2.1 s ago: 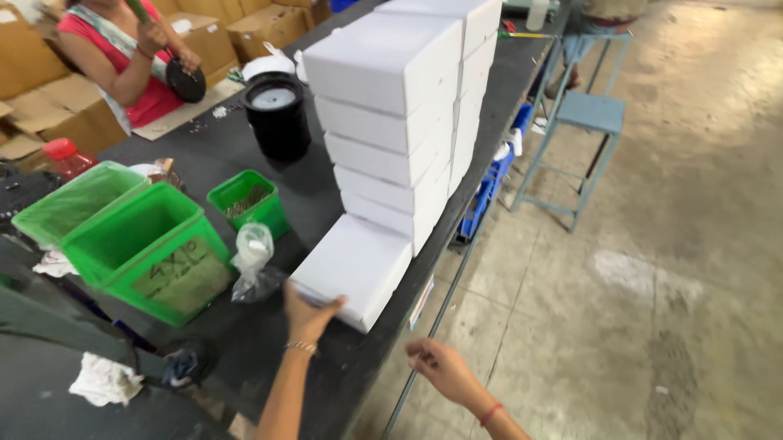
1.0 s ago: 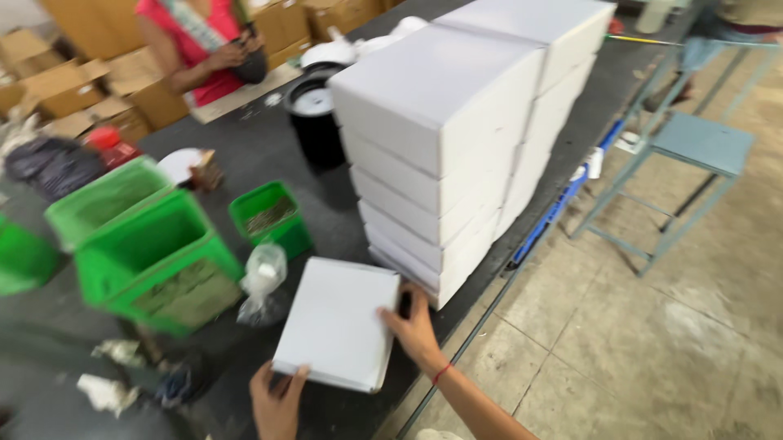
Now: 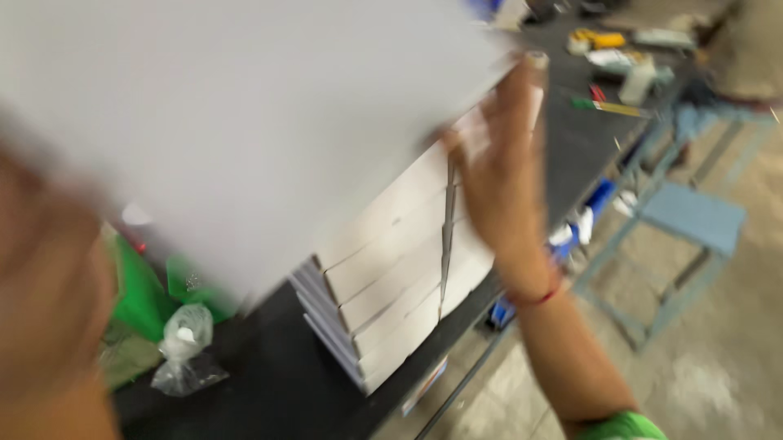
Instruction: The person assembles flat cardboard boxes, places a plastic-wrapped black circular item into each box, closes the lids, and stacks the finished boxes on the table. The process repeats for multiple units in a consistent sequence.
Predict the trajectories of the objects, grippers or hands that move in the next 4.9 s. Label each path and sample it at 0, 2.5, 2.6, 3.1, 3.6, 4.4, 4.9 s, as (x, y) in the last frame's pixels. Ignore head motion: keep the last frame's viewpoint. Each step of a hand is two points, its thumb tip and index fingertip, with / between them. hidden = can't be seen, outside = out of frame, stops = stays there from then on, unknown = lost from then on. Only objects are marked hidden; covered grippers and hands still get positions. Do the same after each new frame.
closed white cardboard box: (245, 122) (484, 84) (480, 81) (489, 66) (480, 65) (482, 75) (482, 75)
left hand: (149, 209)/(94, 144) (332, 81)/(335, 99) (332, 80)/(336, 99) (364, 53)/(343, 63) (359, 54)/(334, 65) (320, 32)/(286, 54) (184, 170)/(207, 171)
right hand: (428, 140)/(505, 49) (461, 297)/(458, 258) (467, 285)/(466, 249) (472, 252)/(475, 212) (479, 208)/(492, 162) (465, 190)/(458, 167) (434, 223)/(443, 175)

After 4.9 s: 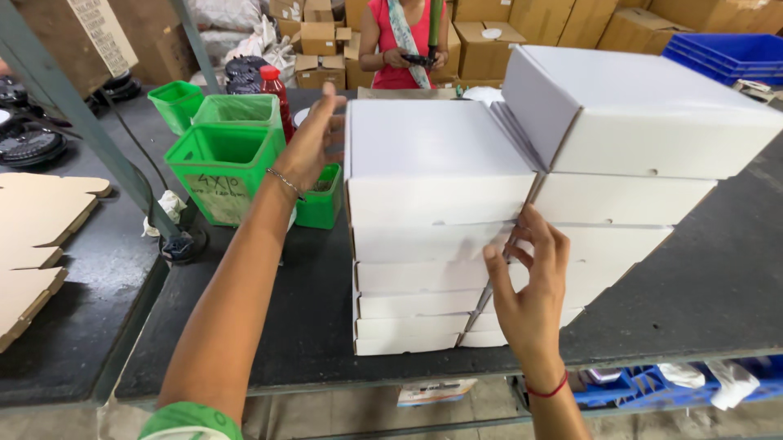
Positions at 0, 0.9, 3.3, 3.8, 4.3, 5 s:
pair of stacked white boxes: (434, 174) (413, 179) (670, 23) (692, 37) (406, 105) (413, 180)
left hand: (324, 93)/(347, 104) (334, 131)/(378, 135) outside outside unknown
right hand: (488, 250)/(527, 210) (446, 260)/(521, 213) (762, 83)/outside outside (550, 134)/(634, 66) (458, 273)/(490, 258)

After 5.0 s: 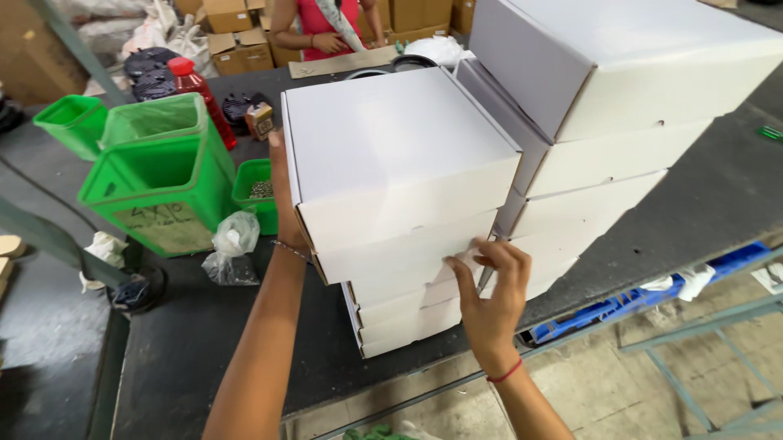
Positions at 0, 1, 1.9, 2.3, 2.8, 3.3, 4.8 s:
pair of stacked white boxes: (398, 177) (424, 170) (424, 170) (424, 170) (424, 170) (424, 170) hidden
flat brown cardboard box blank: (7, 259) (7, 259) (7, 259) (7, 259) (7, 259) (7, 259) outside
left hand: (273, 137)/(315, 124) (312, 190)/(346, 208) (322, 246)/(340, 237) (324, 243)/(345, 234) (340, 245)/(343, 241) outside outside
right hand: (456, 257)/(488, 236) (495, 315)/(496, 304) (445, 340)/(459, 308) (444, 347)/(465, 304) (454, 342)/(473, 305) unknown

